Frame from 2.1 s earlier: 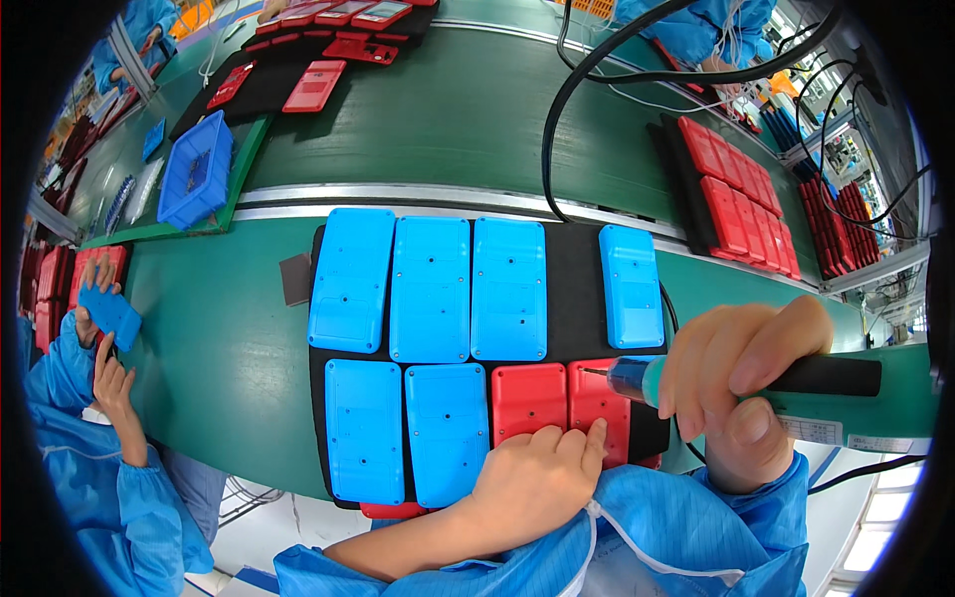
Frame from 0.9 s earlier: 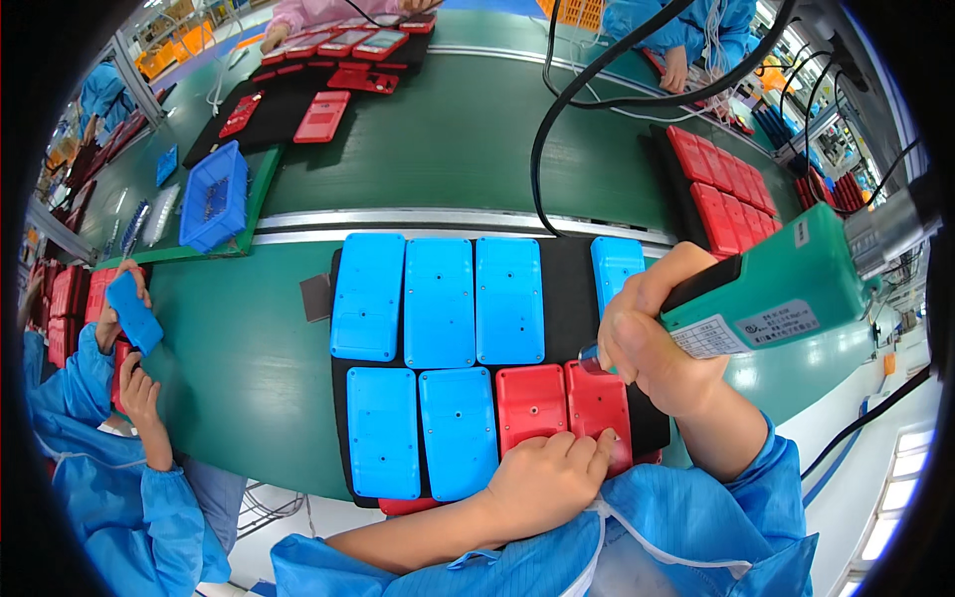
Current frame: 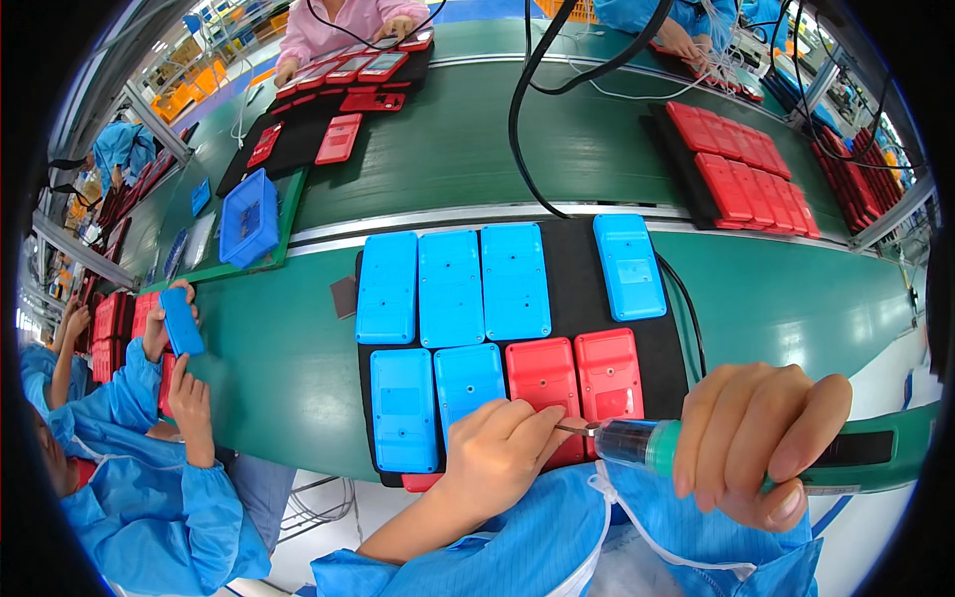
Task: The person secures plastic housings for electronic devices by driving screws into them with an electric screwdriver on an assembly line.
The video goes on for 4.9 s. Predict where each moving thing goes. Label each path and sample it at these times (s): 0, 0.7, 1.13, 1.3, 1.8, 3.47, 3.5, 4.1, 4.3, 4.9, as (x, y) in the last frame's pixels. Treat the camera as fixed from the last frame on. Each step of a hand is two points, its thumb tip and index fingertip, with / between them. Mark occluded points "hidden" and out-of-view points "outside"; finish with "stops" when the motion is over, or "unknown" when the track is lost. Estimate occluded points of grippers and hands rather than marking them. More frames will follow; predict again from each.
green electric screwdriver: (776, 451) (719, 453) (596, 331) (549, 319) (489, 299) (610, 372) (619, 370) (654, 382) (640, 380) (559, 299)
left hand: (561, 430)/(558, 410) (566, 441)/(552, 401) (565, 454)/(544, 391) (564, 450)/(545, 387) (545, 440)/(546, 390) (523, 400)/(514, 388) (521, 400)/(513, 389) (529, 403)/(525, 388) (527, 405)/(523, 390) (554, 440)/(546, 400)
right hand: (786, 513)/(797, 458) (693, 544)/(719, 479) (557, 374)/(586, 305) (531, 365)/(567, 299) (450, 342)/(504, 284) (634, 470)/(668, 362) (637, 474)/(672, 368) (657, 485)/(697, 397) (633, 492)/(673, 401) (548, 338)/(578, 277)

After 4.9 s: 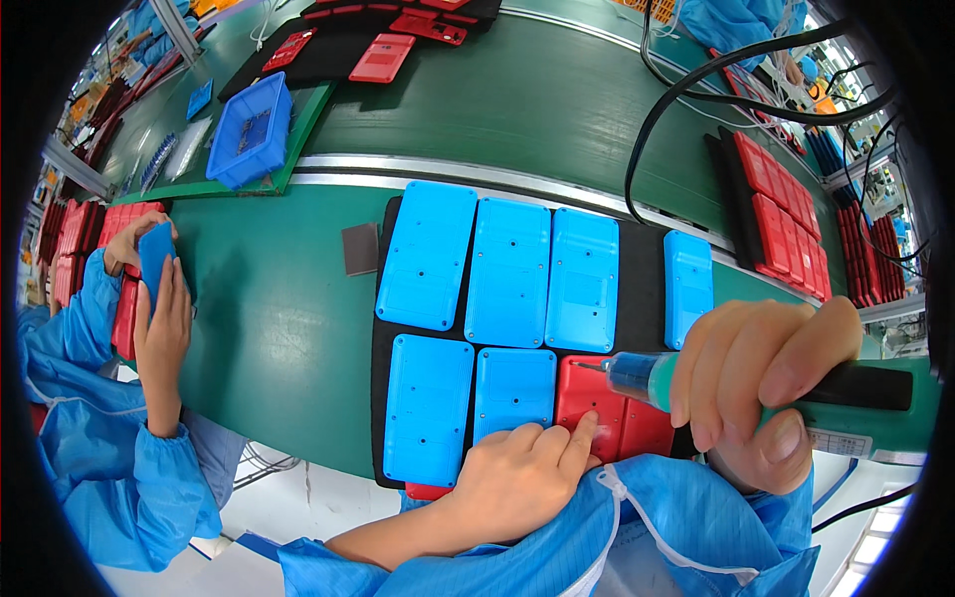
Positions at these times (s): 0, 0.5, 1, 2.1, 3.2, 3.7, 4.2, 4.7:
green electric screwdriver: (783, 397) (746, 388) (756, 315) (862, 399) (802, 530) (800, 529) (798, 534) (803, 529)
left hand: (587, 462)/(587, 420) (583, 464)/(585, 423) (579, 465)/(600, 423) (569, 480)/(603, 480) (628, 487)/(634, 506) (630, 495)/(636, 513) (646, 518)/(649, 530) (616, 472)/(650, 433)
right hand: (788, 448)/(790, 369) (700, 474)/(731, 374) (602, 329)/(649, 303) (907, 354)/(908, 374) (813, 552)/(822, 525) (812, 556)/(817, 528) (805, 565)/(814, 539) (794, 555)/(808, 531)

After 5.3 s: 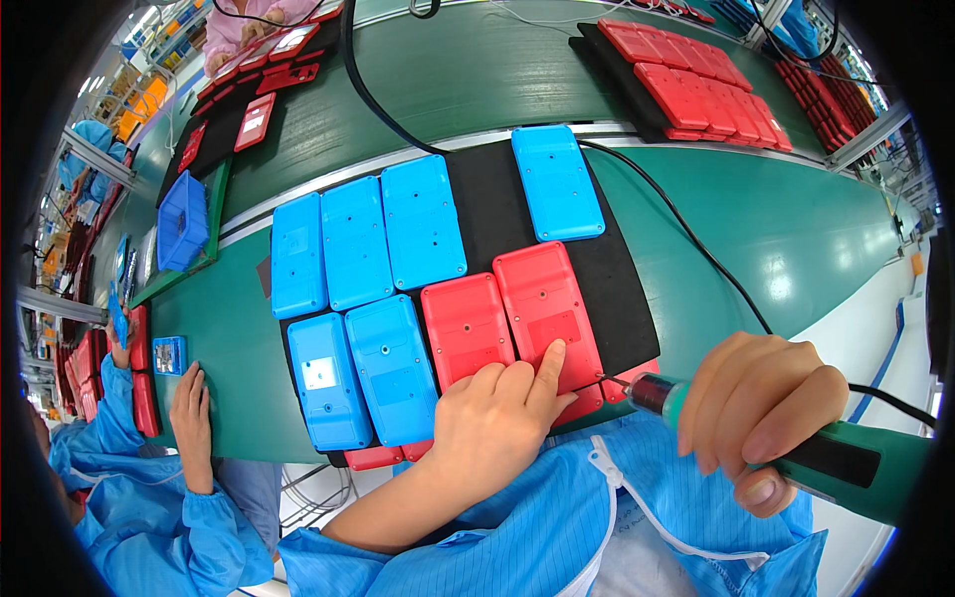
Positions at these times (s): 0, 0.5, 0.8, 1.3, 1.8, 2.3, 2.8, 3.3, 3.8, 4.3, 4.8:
green electric screwdriver: (776, 440) (764, 450) (759, 449) (739, 431) (760, 451) (849, 391) (855, 394) (849, 387) (852, 387) (856, 392) (834, 290)
left hand: (559, 400)/(560, 345) (560, 398)/(559, 347) (563, 400)/(559, 347) (545, 397)/(555, 352) (565, 403)/(562, 349) (495, 327)/(521, 293) (474, 300)/(513, 287) (501, 318)/(524, 325) (569, 369)/(560, 356) (576, 376)/(566, 362) (563, 388)/(537, 323)
right hand: (723, 511)/(750, 458) (718, 512)/(746, 459) (699, 515)/(737, 461) (674, 477)/(722, 427) (665, 454)/(710, 432) (858, 409)/(855, 357) (836, 435)/(857, 369) (891, 397)/(871, 349) (881, 380)/(861, 352) (875, 397)/(852, 353) (841, 297)/(833, 257)

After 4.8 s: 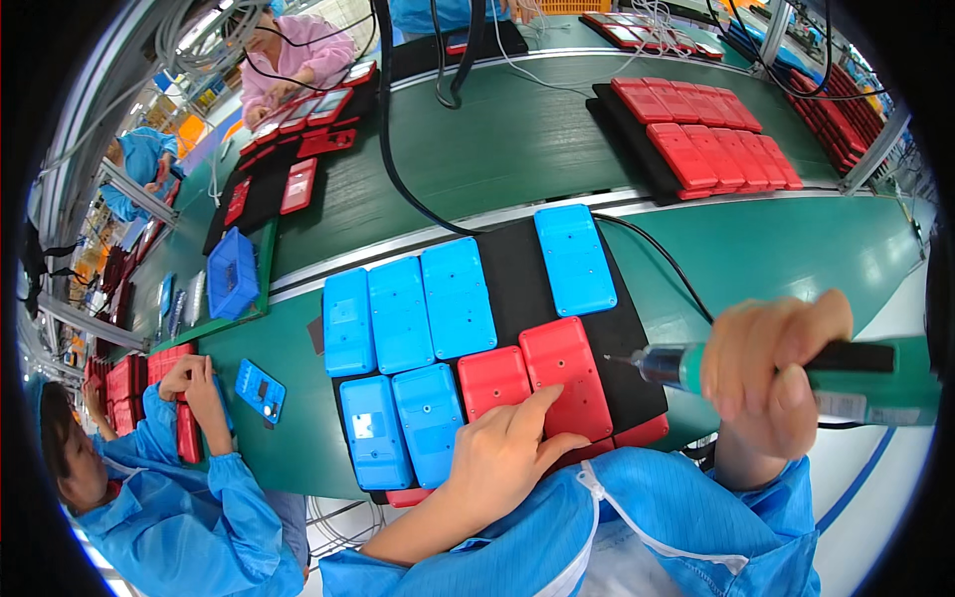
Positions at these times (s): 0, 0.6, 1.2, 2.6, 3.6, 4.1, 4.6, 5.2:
green electric screwdriver: (791, 376) (715, 367) (691, 361) (569, 418) (530, 418) (675, 472) (724, 517) (669, 579)
left hand: (578, 444)/(556, 389) (573, 464)/(556, 407) (564, 456)/(555, 407) unknown
right hand: (792, 386)/(798, 342) (690, 386)/(704, 340) (644, 371)/(682, 338) (570, 463)/(597, 415) (488, 441)/(520, 408) (660, 481)/(711, 420) (713, 558)/(761, 527) outside/(671, 595)

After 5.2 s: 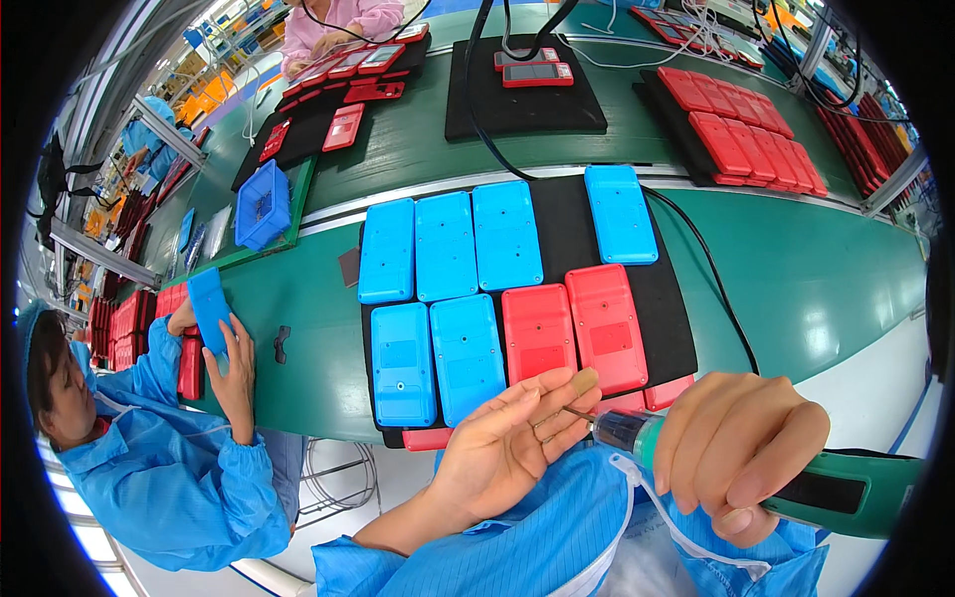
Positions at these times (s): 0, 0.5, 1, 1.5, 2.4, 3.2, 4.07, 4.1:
green electric screwdriver: (746, 467) (766, 421) (763, 442) (755, 459) (724, 438) (706, 439) (696, 456) (692, 454)
left hand: (531, 385)/(569, 370) (539, 396)/(573, 388) (537, 384)/(563, 414) (545, 378)/(564, 423) (592, 411)/(594, 361) (592, 402)/(590, 350) stops
right hand: (726, 538)/(750, 487) (803, 456)/(808, 399) (785, 506)/(816, 453) (756, 531)/(793, 484) (704, 482)/(733, 441) (675, 489)/(701, 451) (580, 446)/(618, 429) (576, 452)/(615, 436)

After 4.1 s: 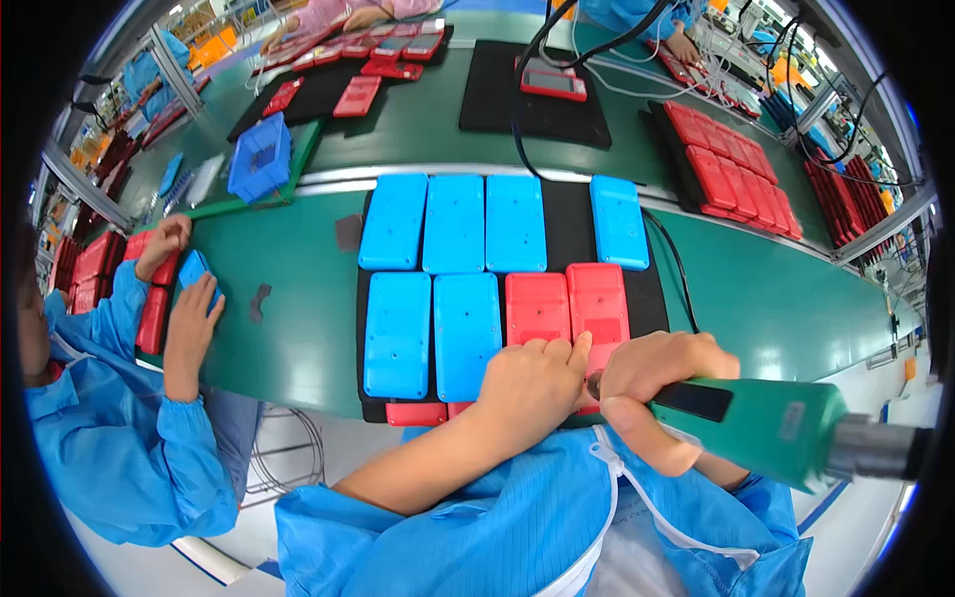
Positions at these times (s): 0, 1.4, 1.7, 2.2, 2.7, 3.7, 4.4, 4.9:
green electric screwdriver: (709, 413) (762, 342) (756, 349) (754, 368) (743, 373) (746, 342) (684, 346) (665, 362)
left hand: (578, 385)/(581, 337) (475, 348)/(500, 350) (486, 353)/(504, 352) (531, 354)/(550, 375) (536, 351)/(555, 380) (533, 394)/(527, 347) (544, 422)/(550, 383) (537, 408)/(550, 371)
right hand: (604, 414)/(644, 397) (808, 348)/(802, 331) (797, 365)/(796, 339) (809, 390)/(806, 362) (787, 403)/(796, 372) (794, 373)/(791, 339) (661, 409)/(677, 360) (647, 422)/(660, 377)

